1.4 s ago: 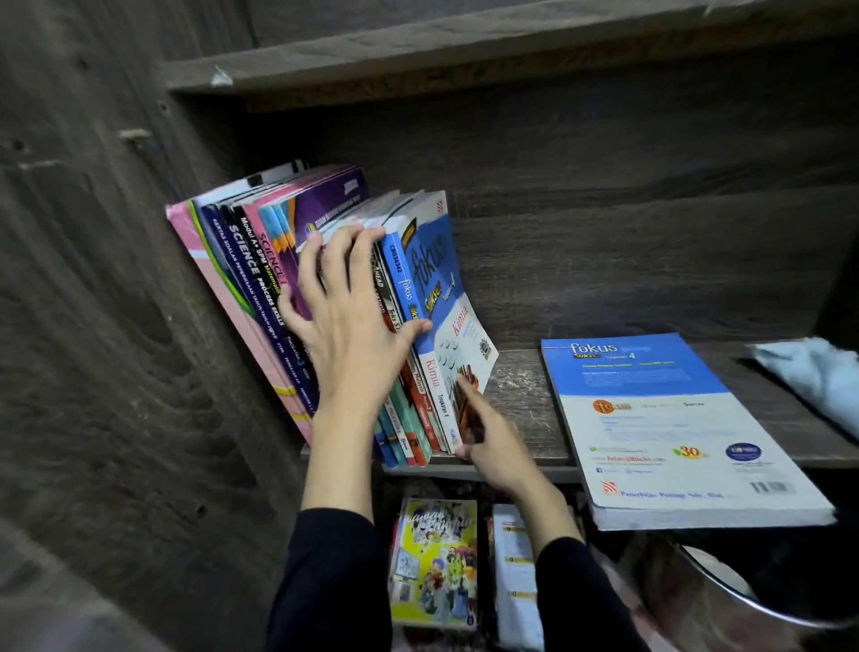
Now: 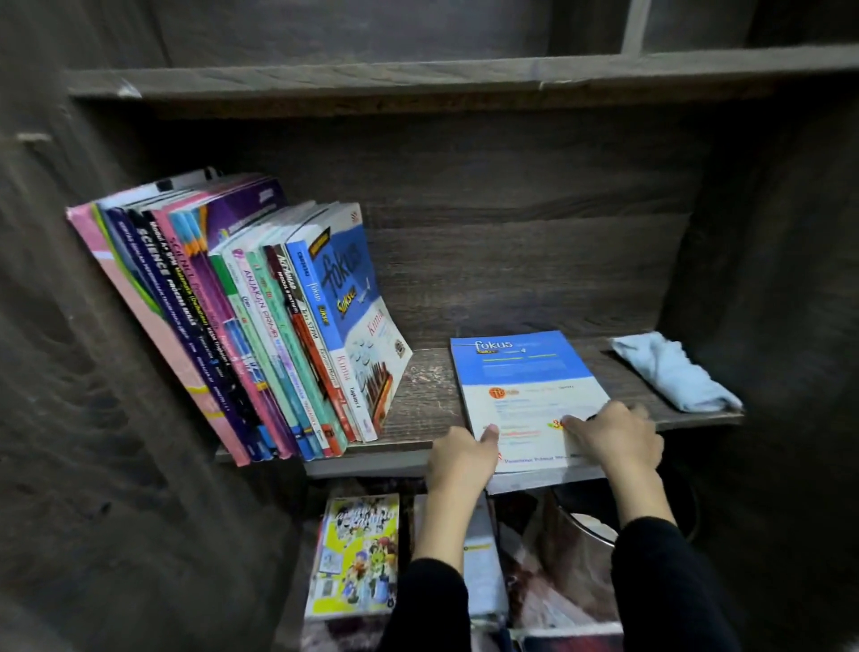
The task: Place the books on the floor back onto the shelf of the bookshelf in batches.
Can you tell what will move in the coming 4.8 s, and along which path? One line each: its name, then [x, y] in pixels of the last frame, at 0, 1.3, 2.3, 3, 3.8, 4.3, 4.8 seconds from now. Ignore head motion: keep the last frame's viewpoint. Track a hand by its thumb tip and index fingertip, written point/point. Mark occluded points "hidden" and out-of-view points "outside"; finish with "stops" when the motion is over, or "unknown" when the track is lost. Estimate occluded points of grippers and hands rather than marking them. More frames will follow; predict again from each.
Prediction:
blue and white Fokus Biologi book: [526, 401] [405, 249] [359, 327] [366, 321] [370, 310] stops
teal Strategi PdP book: hidden [551, 408] [551, 408] [551, 408] [535, 409] [530, 418] [523, 293]
left hand: [491, 425]/[468, 451] [328, 247]/[277, 220] [358, 308]/[310, 222] [347, 316]/[306, 230] [470, 408]/[453, 425] [475, 426]/[475, 432] [417, 346]/[397, 320]
right hand: [564, 412]/[606, 411] [421, 346]/[443, 267] [371, 462]/[375, 365] [380, 428]/[388, 388] [604, 394]/[629, 398] [566, 426]/[564, 440] [539, 350]/[543, 316]

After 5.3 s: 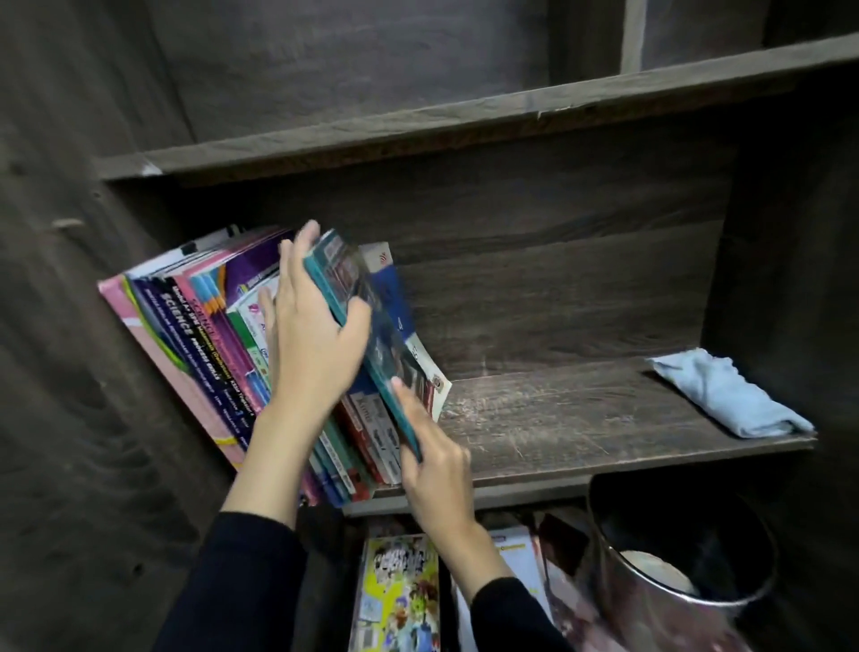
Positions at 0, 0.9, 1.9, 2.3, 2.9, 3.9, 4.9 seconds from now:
blue and white Fokus Biologi book: [403, 329] [403, 329] [403, 329] [403, 329] [403, 329] hidden [399, 367]
teal Strategi PdP book: [369, 336] [393, 350] [403, 355] [400, 354] [403, 353] [334, 364] [205, 318]
blue and white Fokus Kimia book: [369, 417] [369, 417] [369, 417] [369, 417] [369, 417] hidden [360, 380]
left hand: [357, 291]/[304, 215] [382, 340]/[332, 263] [348, 336]/[302, 276] [330, 343]/[286, 270] [385, 318]/[359, 264] [298, 370]/[276, 336] [136, 356]/[104, 283]
right hand: [406, 444]/[395, 370] [392, 459]/[412, 410] [391, 454]/[409, 404] [392, 457]/[411, 406] [395, 456]/[413, 408] [484, 443]/[476, 395] [356, 305]/[369, 280]

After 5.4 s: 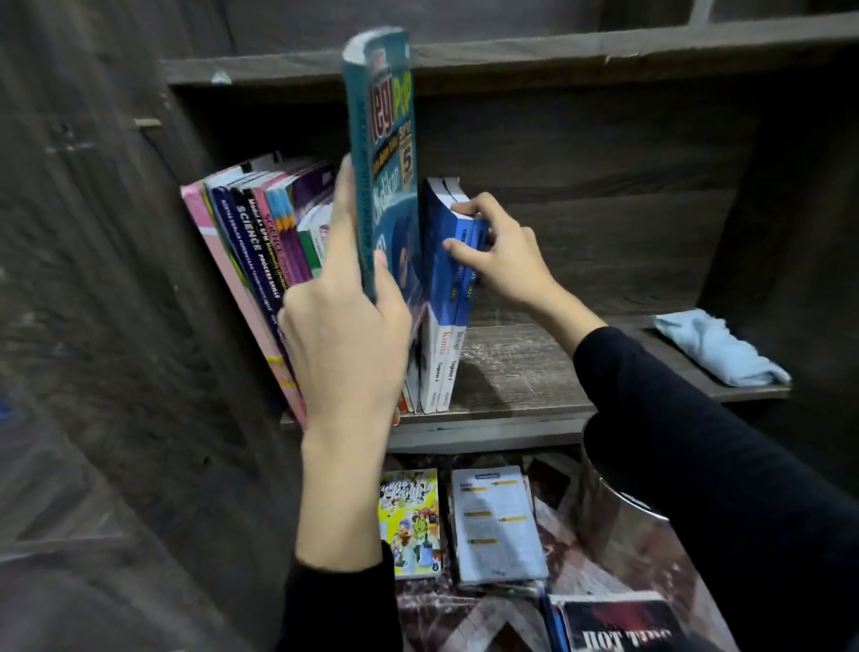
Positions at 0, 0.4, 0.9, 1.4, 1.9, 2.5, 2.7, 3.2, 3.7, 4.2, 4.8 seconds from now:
blue and white Fokus Biologi book: [459, 302] [451, 307] [432, 310] [423, 304] stops
teal Strategi PdP book: [389, 208] [412, 224] [388, 295] [390, 320] [393, 312] [399, 305] stops
blue and white Fokus Kimia book: [440, 302] [436, 306] [416, 309] [403, 313] stops
maroon and orange book: [369, 277] [369, 277] [369, 277] [369, 277] [369, 277] [369, 277] [369, 277] [369, 277] [380, 276] [382, 334] [386, 343]
left hand: [376, 249]/[345, 176] [404, 290]/[376, 225] [391, 319]/[368, 298] [408, 395]/[392, 354] [398, 356]/[395, 353] [378, 302]/[373, 289] [340, 253]/[330, 199] [352, 249]/[340, 222] [363, 272]/[353, 263] [367, 294]/[330, 217] [390, 315]/[358, 209]
right hand: [445, 241]/[456, 219] [425, 242]/[434, 214] [393, 241]/[401, 216] [428, 388]/[427, 331] [433, 399]/[431, 349] [410, 384]/[432, 345] [405, 367]/[434, 332] [407, 364]/[438, 334] [410, 363]/[440, 335] [412, 368]/[438, 334] [409, 467]/[419, 369]

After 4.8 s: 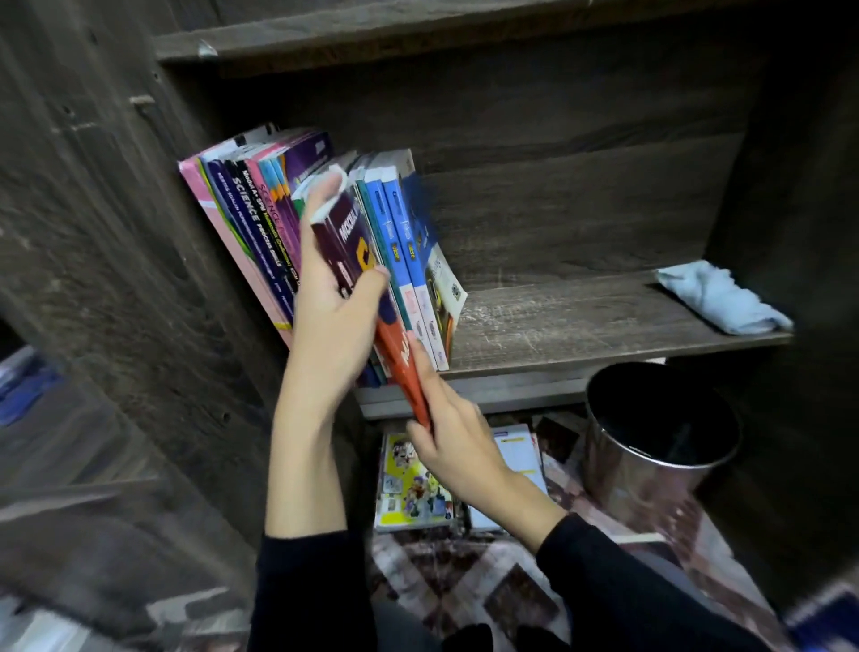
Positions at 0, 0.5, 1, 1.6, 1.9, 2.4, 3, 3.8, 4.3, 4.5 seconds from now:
maroon and orange book: [373, 296] [468, 209] [422, 230] [433, 243] [437, 307] stops
white and olive Ace Ahead book: [370, 235] [370, 235] [370, 235] [370, 235] [370, 235] [370, 235] [347, 225] [325, 344] [485, 176] [506, 153]
left hand: [380, 273]/[341, 172] [472, 175]/[475, 27] [433, 233]/[392, 158] [408, 231]/[372, 144] [359, 242]/[317, 157] [363, 236]/[329, 172] [349, 241]/[335, 230] [334, 296]/[316, 265] [453, 160]/[459, 135] [477, 132]/[468, 108]
right hand: [411, 418]/[414, 326] [463, 345]/[482, 247] [424, 333]/[423, 260] [432, 332]/[425, 268] [383, 221]/[390, 153] [362, 200]/[342, 163] [382, 196]/[365, 165] [355, 220]/[357, 155] [469, 370]/[495, 248] [482, 327]/[497, 220]

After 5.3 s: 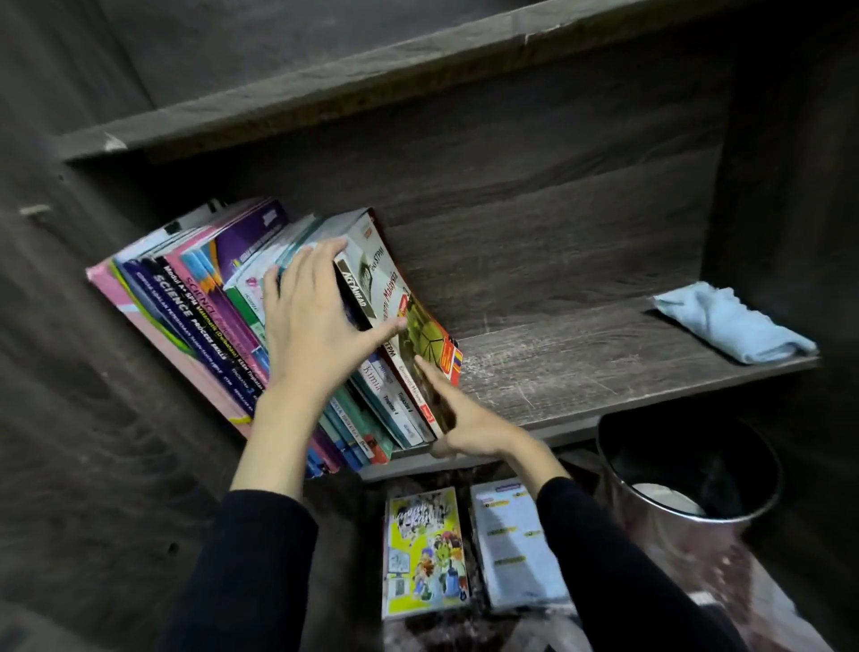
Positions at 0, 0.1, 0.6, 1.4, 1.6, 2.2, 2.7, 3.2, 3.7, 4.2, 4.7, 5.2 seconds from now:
white and olive Ace Ahead book: [397, 323] [398, 326] [400, 318] [413, 372] stops
thin white Science notebook: hidden hidden hidden hidden [319, 347] [313, 373] [304, 391] [310, 378] [403, 277] [379, 327] [397, 316] [404, 314]
left hand: [406, 311]/[343, 229] [395, 313]/[337, 222] [384, 300]/[336, 228] [271, 304]/[246, 263] [275, 286]/[265, 258] [246, 303]/[240, 268] [287, 361]/[287, 346] [302, 323]/[300, 318] [419, 266]/[422, 264] [367, 323]/[307, 285] [395, 318]/[354, 308] [330, 288]/[278, 258]
right hand: [431, 450]/[411, 355] [435, 458]/[421, 374] [437, 431]/[437, 396] [289, 281]/[289, 253] [308, 276]/[309, 242] [331, 269]/[337, 248] [318, 346]/[327, 264] [398, 475]/[373, 393] [492, 420]/[476, 334] [426, 440]/[421, 381] [427, 389]/[424, 375] [424, 393]/[436, 373]

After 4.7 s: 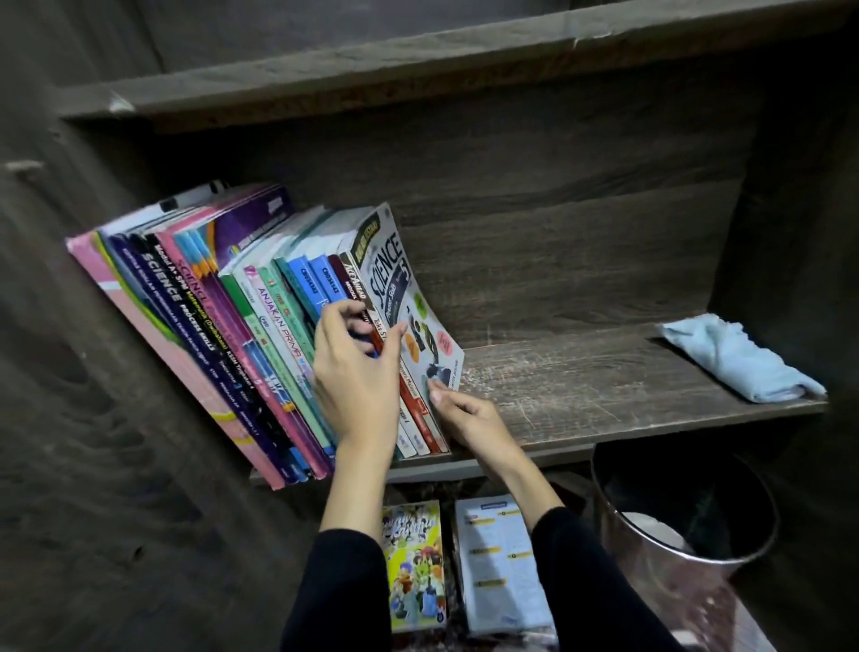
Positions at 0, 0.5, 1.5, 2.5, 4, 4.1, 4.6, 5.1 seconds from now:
left hand: [403, 322]/[362, 307] [339, 284]/[287, 247] [307, 291]/[268, 231] [340, 408]/[301, 364] outside outside outside outside
right hand: [427, 399]/[424, 384] [422, 402]/[435, 382] [407, 406]/[410, 381] [403, 425]/[419, 386] outside outside outside outside

